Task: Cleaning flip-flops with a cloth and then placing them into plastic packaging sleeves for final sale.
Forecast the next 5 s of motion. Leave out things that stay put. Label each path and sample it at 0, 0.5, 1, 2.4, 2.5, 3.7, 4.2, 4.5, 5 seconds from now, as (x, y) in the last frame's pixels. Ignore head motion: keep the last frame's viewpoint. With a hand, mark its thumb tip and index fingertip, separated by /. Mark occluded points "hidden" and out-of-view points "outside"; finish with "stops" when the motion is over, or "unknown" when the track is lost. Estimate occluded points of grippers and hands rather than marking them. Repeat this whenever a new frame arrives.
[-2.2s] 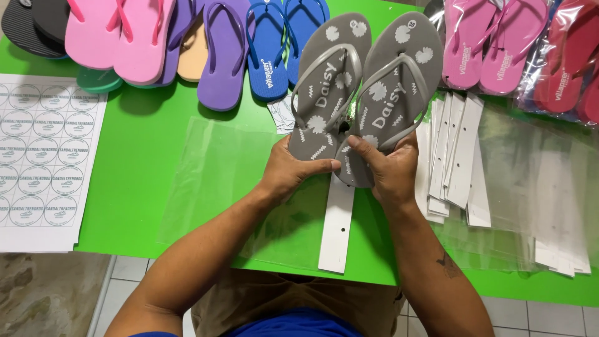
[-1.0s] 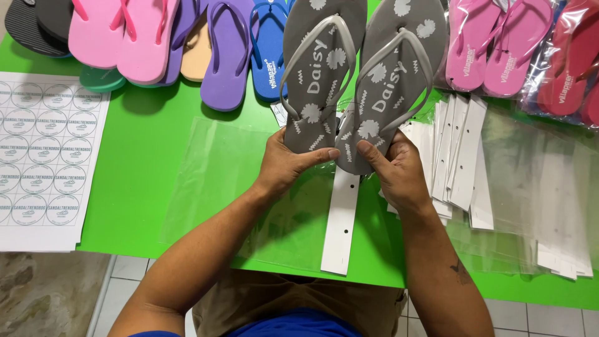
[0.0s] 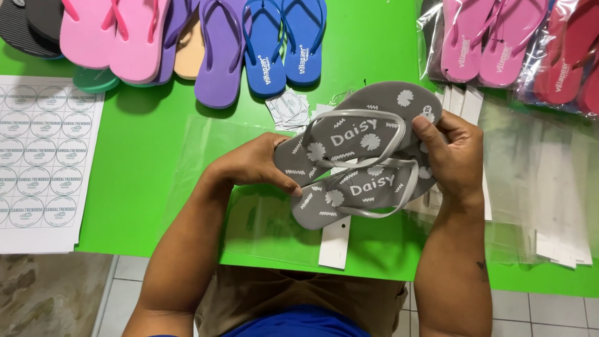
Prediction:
pair of gray Daisy flip-flops: (363, 157) (361, 115) (353, 117) (382, 94) (380, 94) (429, 181) (422, 214) (400, 211) (361, 215)
left hand: (300, 197)/(306, 168) (306, 108)/(304, 113) (298, 103)/(295, 112) (324, 162)/(311, 162) (338, 189)/(324, 184) (331, 199)/(320, 183) (326, 190)/(328, 167) (351, 202)/(357, 177) (339, 216)/(346, 173)
right hand: (414, 113)/(413, 122) (426, 100)/(422, 113) (406, 107)/(414, 111) (442, 99)/(437, 104) (441, 98)/(436, 103) (497, 198)/(502, 183) (488, 220)/(490, 207) (455, 212)/(452, 200) (406, 222)/(407, 206)

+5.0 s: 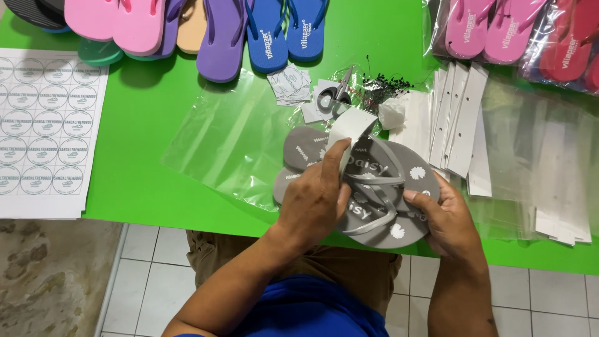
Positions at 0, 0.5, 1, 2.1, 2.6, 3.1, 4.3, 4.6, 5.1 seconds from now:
pair of gray Daisy flip-flops: (360, 185) (334, 170) (322, 170) (284, 135) (284, 141) (283, 143) (280, 144) stops
clear plastic sleeve with white header card: (267, 154) (281, 158) (281, 158) (302, 144) (302, 144) (297, 144) stops
left hand: (337, 184)/(345, 140) (349, 193)/(374, 160) (331, 201)/(351, 175) (246, 146)/(235, 118) (238, 147)/(227, 120) (239, 148)/(226, 118) (220, 142)/(206, 114) (215, 138)/(194, 102) (211, 134)/(197, 114)
right hand: (405, 192)/(406, 177) (380, 191)/(383, 167) (371, 191)/(370, 167) (324, 148)/(324, 133) (317, 155)/(318, 140) (332, 143)/(338, 156) (332, 159)/(330, 148) (334, 155)/(329, 143) (341, 171)/(336, 144)

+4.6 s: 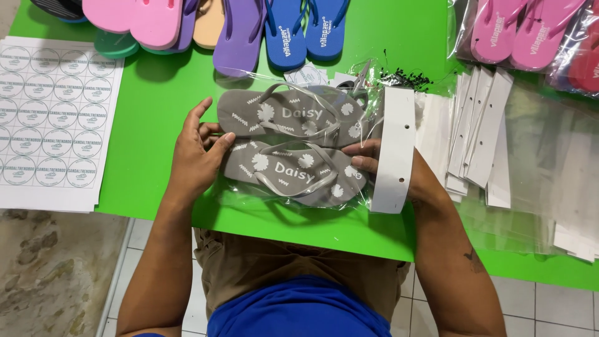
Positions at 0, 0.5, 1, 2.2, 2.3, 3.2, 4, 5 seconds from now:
pair of gray Daisy flip-flops: (292, 143) (293, 145) (287, 146) (287, 146) (287, 146) (285, 148) (256, 149) (265, 154)
clear plastic sleeve with white header card: (311, 145) (309, 146) (304, 146) (303, 148) (302, 148) (300, 150) (272, 151) (279, 153)
left hand: (230, 136)/(210, 99) (226, 132)/(212, 111) (202, 130)/(183, 113) (215, 174)/(213, 199) (222, 195)/(212, 214) (217, 96)/(215, 99) (247, 141)/(223, 104) (310, 81)/(315, 66)
right hand: (351, 160)/(346, 146) (359, 176)/(353, 147) (367, 150)/(359, 156) (390, 178)/(392, 193) (380, 202)/(392, 214) (390, 133)/(390, 149) (358, 141)/(363, 154) (377, 119)/(377, 138)

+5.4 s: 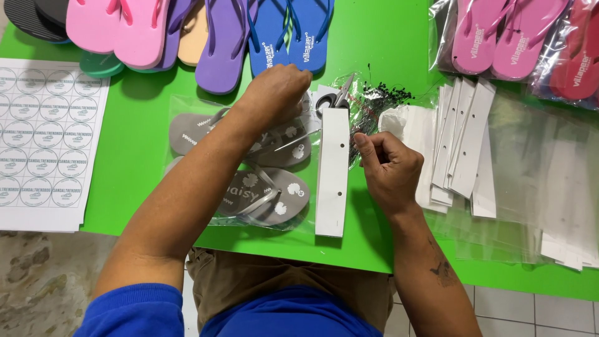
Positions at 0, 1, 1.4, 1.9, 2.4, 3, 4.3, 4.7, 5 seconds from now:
small paper logo label: hidden (356, 127) (377, 112) (385, 104) (363, 135) (357, 132) (298, 170) stops
left hand: (290, 104)/(298, 90) (355, 131)/(349, 134) (320, 94)/(308, 87) (366, 97)/(351, 110) (345, 133)/(345, 134) (335, 125)/(329, 116) (350, 215)/(353, 222) (355, 217)/(352, 218) (371, 233)/(355, 206)
right hand: (359, 133)/(359, 151) (371, 129)/(366, 136) (391, 119)/(385, 129) (401, 118)/(390, 124) (383, 120)/(381, 120) (372, 129)/(373, 132) (313, 170)/(321, 171) (342, 148)/(340, 160) (339, 155)/(353, 158)

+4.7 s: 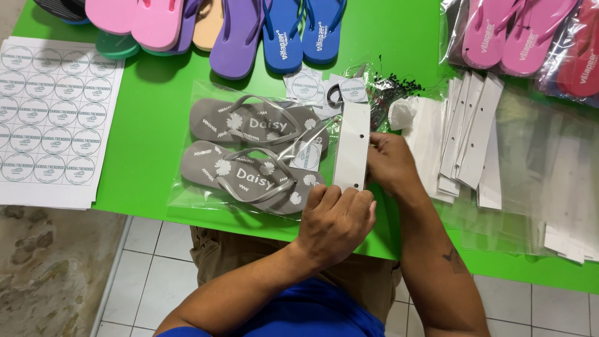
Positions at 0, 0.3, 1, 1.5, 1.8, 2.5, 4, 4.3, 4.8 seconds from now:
pair of gray Daisy flip-flops: (256, 153) (256, 153) (268, 163) (283, 161) (317, 166) (319, 171) (322, 172) (321, 173) (320, 178)
clear plastic sleeve with white header card: (271, 153) (272, 152) (281, 159) (298, 154) (322, 156) (323, 161) (324, 163) (323, 165) (323, 169)
small paper logo label: (306, 155) (306, 155) (309, 157) (316, 138) (334, 119) (329, 126) (330, 130) stops
left hand: (368, 201)/(365, 202) (383, 217)/(367, 191) (345, 115)/(331, 94) (328, 76)/(320, 80) (299, 67)/(297, 81) (304, 85)/(303, 95) (295, 78)/(294, 89) (307, 89)/(304, 98) (310, 94)/(307, 105)
right hand: (354, 137)/(351, 149) (352, 143)/(364, 146) (356, 143)/(371, 123) (403, 106)/(375, 118) (407, 103)/(404, 109) (390, 106)/(393, 116) (402, 104)/(393, 110) (399, 103)/(390, 110) (385, 108)/(385, 110)

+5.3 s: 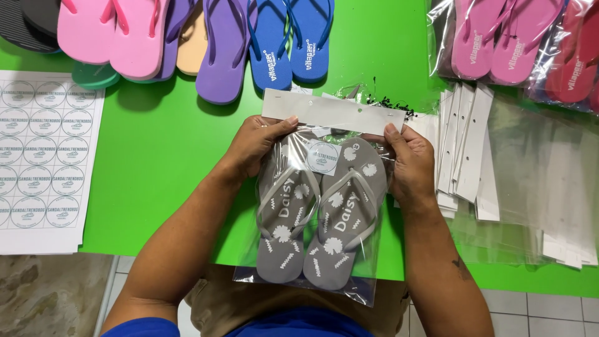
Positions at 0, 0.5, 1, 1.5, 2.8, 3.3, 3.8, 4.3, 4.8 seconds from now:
pair of gray Daisy flip-flops: (316, 207) (316, 206) (309, 160) (288, 116) (309, 107) (510, 42) (551, 17) (535, 20) (530, 24)
clear plastic sleeve with white header card: (318, 197) (317, 197) (308, 145) (275, 101) (297, 91) (510, 42) (551, 20) (535, 22) (530, 24)
small paper logo label: (324, 157) (323, 157) (292, 108) (248, 72) (282, 52) hidden hidden hidden hidden
left hand: (295, 124)/(294, 133) (293, 123)/(292, 132) (253, 82)/(257, 94) (199, 65)/(208, 76) (157, 78)/(204, 64) (274, 97)/(268, 104) (272, 95)/(267, 100) stops
right hand: (389, 128)/(380, 129) (392, 129)/(382, 133) (452, 128)/(364, 115) (378, 157)/(341, 137) (340, 172)/(345, 171) (486, 105)/(500, 97) (526, 50)/(528, 62) (522, 56)/(519, 65) (524, 74)/(515, 91)

